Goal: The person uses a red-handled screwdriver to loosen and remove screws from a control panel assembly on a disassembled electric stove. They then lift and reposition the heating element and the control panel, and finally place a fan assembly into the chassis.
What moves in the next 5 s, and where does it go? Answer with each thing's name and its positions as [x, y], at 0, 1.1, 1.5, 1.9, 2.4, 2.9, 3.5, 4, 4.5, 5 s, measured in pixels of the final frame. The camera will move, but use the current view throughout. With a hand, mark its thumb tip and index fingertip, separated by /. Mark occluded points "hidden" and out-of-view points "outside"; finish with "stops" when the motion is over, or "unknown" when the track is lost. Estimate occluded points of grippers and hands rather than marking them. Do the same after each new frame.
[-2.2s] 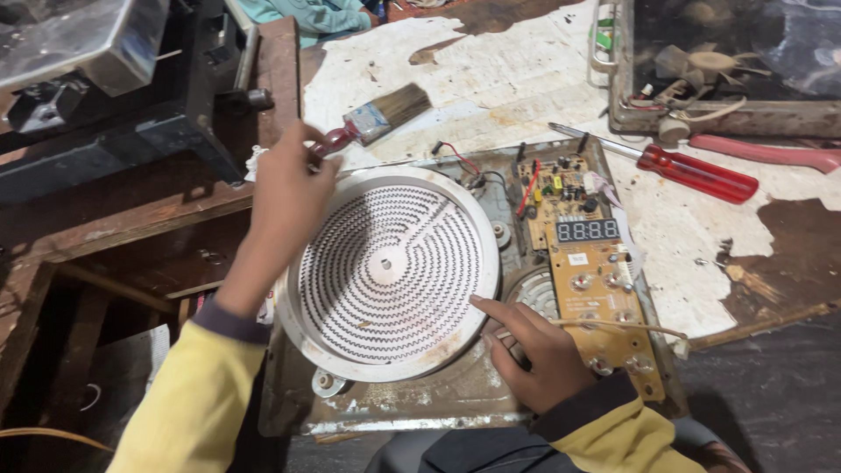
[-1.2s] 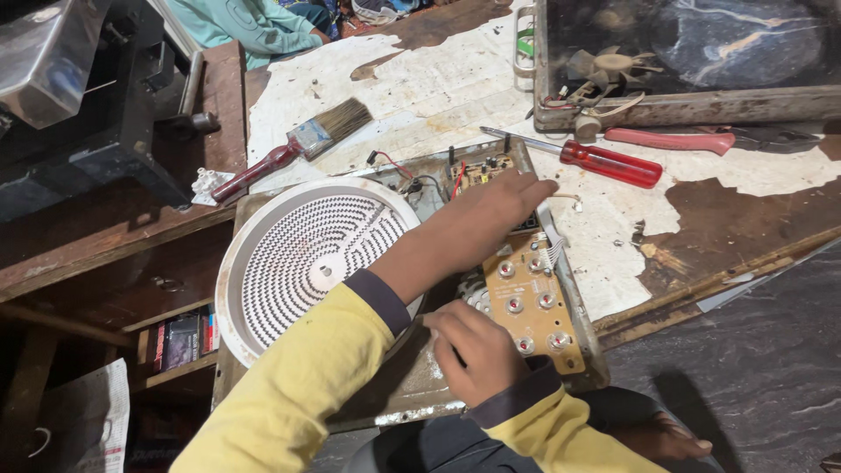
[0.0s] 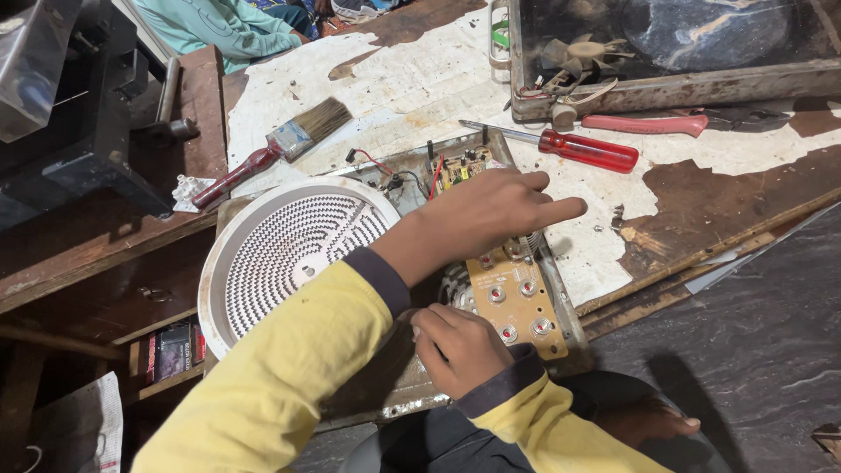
left hand: [522, 220]/[573, 201] [550, 223]/[608, 212] [545, 216]/[604, 206] [541, 208]/[602, 198] [545, 206]/[625, 192] [545, 204]/[629, 199] [535, 211]/[630, 196] [536, 209]/[621, 201] [533, 210]/[612, 198] [531, 228]/[577, 210]
right hand: [421, 335]/[413, 321] [430, 341]/[423, 323] [428, 340]/[419, 320] [428, 343]/[415, 326] [425, 342]/[413, 322] [427, 341]/[412, 322] [426, 348]/[419, 333] [423, 355]/[408, 331] [422, 345]/[415, 335] [427, 348]/[409, 329]

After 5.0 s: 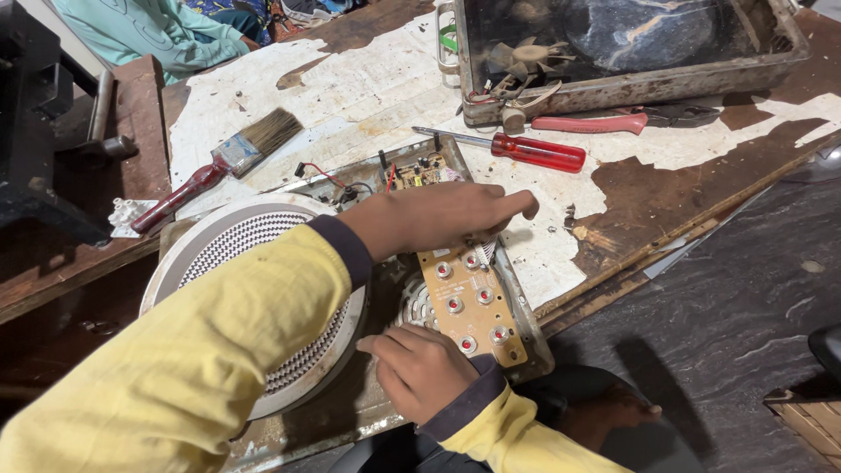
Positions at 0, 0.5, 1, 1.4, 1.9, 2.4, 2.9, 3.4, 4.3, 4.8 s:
beige cable with white connector: hidden hidden hidden [423, 212] [437, 206] [439, 198] [414, 226] stops
left hand: [481, 237]/[523, 217] [481, 238]/[530, 222] [474, 228]/[521, 221] [402, 161]/[441, 102] [445, 173]/[472, 147] [438, 181]/[456, 168] [433, 180]/[443, 174] [430, 172]/[449, 168] [408, 159]/[429, 137] [363, 210]/[417, 137]
right hand: [386, 363]/[367, 346] [390, 370]/[371, 353] [390, 363]/[374, 347] [390, 359]/[375, 347] [380, 388]/[368, 365] [364, 393]/[351, 370] [360, 394]/[354, 378] [364, 390]/[342, 358] [377, 396]/[379, 370] [331, 438]/[342, 422]

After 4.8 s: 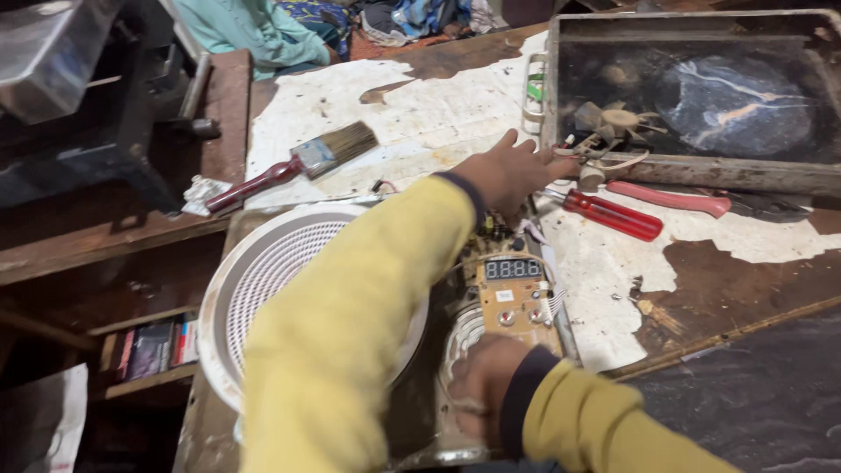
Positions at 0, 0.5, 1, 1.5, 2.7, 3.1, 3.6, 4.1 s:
orange control panel board with display: [519, 315] [519, 315] [519, 315] [519, 315] [475, 375] stops
red and black wire with connector: [386, 185] [391, 200] [370, 198] [384, 192] [424, 213] [429, 219] [421, 207] [425, 202]
left hand: [509, 223]/[577, 169] [391, 216]/[396, 185] [353, 208]/[351, 185] [385, 191]/[370, 165] [418, 242]/[413, 209] [417, 244]/[413, 217] [416, 237]/[408, 211] [421, 228]/[416, 214]
right hand: [469, 419]/[476, 408] [424, 407]/[431, 400] [409, 427]/[416, 417] [404, 402]/[408, 391] [430, 356]/[447, 294] [429, 335]/[447, 282] stops

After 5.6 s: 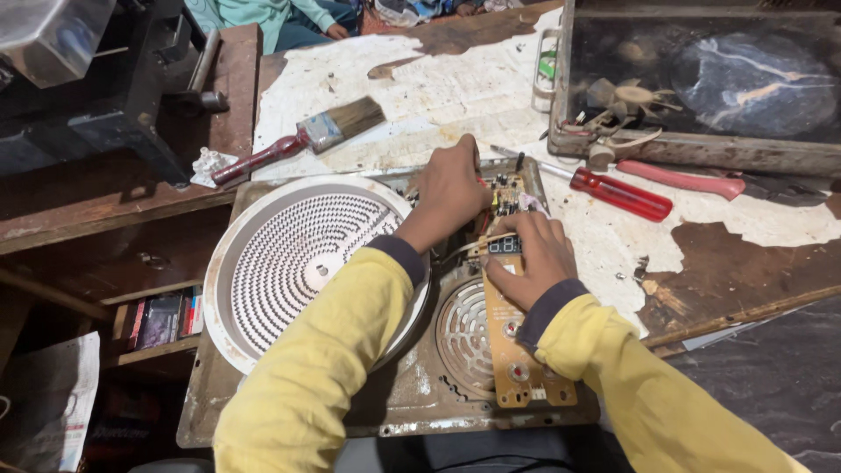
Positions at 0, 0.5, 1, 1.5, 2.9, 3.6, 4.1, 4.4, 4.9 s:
orange control panel board with display: [524, 319] [525, 322] [522, 324] [522, 323] [518, 331] [516, 334] [513, 337] [509, 338] [503, 338]
red and black wire with connector: hidden hidden hidden hidden hidden hidden [452, 190] [445, 185] [431, 179]
left hand: [485, 195]/[470, 167] [479, 181]/[463, 161] [479, 184]/[468, 155] [471, 186]/[466, 150] [470, 185]/[446, 145] [450, 175]/[449, 162] [442, 177]/[438, 173] [449, 170]/[429, 126] [425, 183]/[414, 175]
right hand: [487, 260]/[502, 228] [495, 258]/[500, 230] [526, 247]/[502, 224] [527, 248]/[503, 225] [522, 249]/[500, 228] [524, 251]/[499, 229] [523, 256]/[493, 233] [518, 254]/[491, 231] [512, 252]/[486, 229]

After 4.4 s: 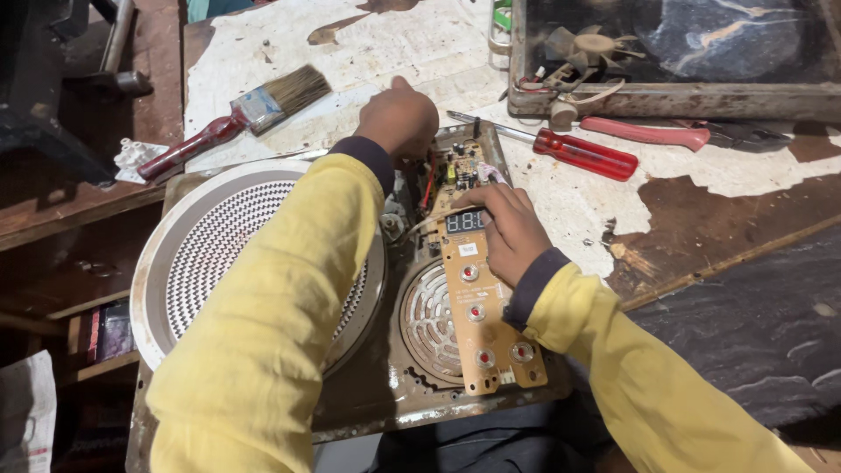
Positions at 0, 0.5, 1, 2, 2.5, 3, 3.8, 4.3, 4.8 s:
red-handled screwdriver: [556, 145] [556, 145] [556, 145] [556, 145] [556, 145] [556, 145] [598, 184] [580, 132] [483, 91]
stove chassis with round heating element: [364, 286] [364, 286] [364, 286] [364, 286] [329, 309] [345, 289] [338, 313] [316, 350] [316, 350]
orange control panel board with display: [490, 300] [485, 300] [480, 311] [467, 320] [475, 303] [489, 243] [477, 239] [485, 275] [485, 256]
red and black wire with connector: [418, 163] [407, 161] [390, 170] [299, 255] stops
left hand: [421, 144]/[397, 100] [398, 159]/[387, 151] [393, 167]/[385, 143] outside/[406, 444] [322, 467]/[367, 471] [355, 432]/[394, 407] [599, 198]/[655, 170] [585, 168]/[647, 130] [453, 75]/[441, 85]
right hand: [492, 221]/[466, 202] [487, 220]/[461, 201] [481, 229]/[455, 209] [473, 243]/[443, 225] [479, 228]/[452, 207] [478, 221]/[471, 172] [501, 247]/[508, 204] [514, 243]/[501, 223] [516, 244]/[520, 204]

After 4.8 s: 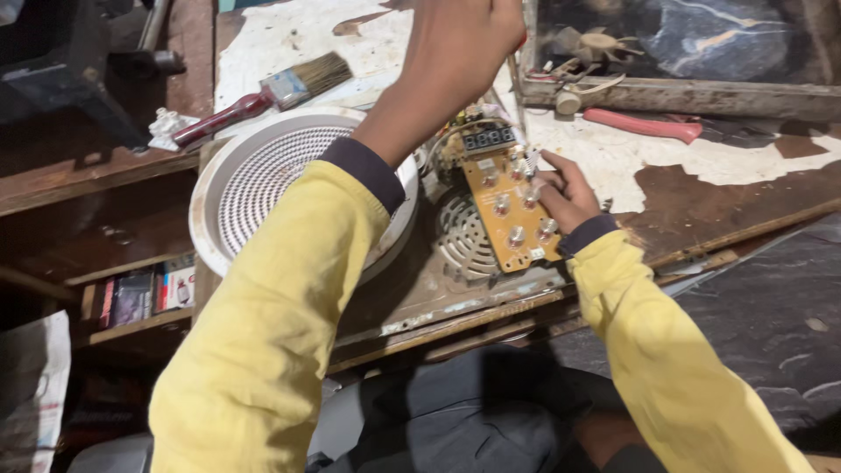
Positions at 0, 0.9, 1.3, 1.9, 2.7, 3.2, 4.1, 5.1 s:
red-handled screwdriver: [513, 59] [434, 42] [432, 47] [426, 47] [453, 45] [455, 38] [443, 40] [452, 29]
left hand: [513, 4]/[500, 16] outside outside outside [466, 6]/outside outside outside outside
right hand: [538, 186]/[542, 153] [538, 194]/[543, 169] [538, 193]/[541, 169] [536, 195]/[539, 170] [516, 233]/[530, 185] [496, 286]/[532, 187] [494, 286]/[538, 189] [497, 284]/[531, 194]

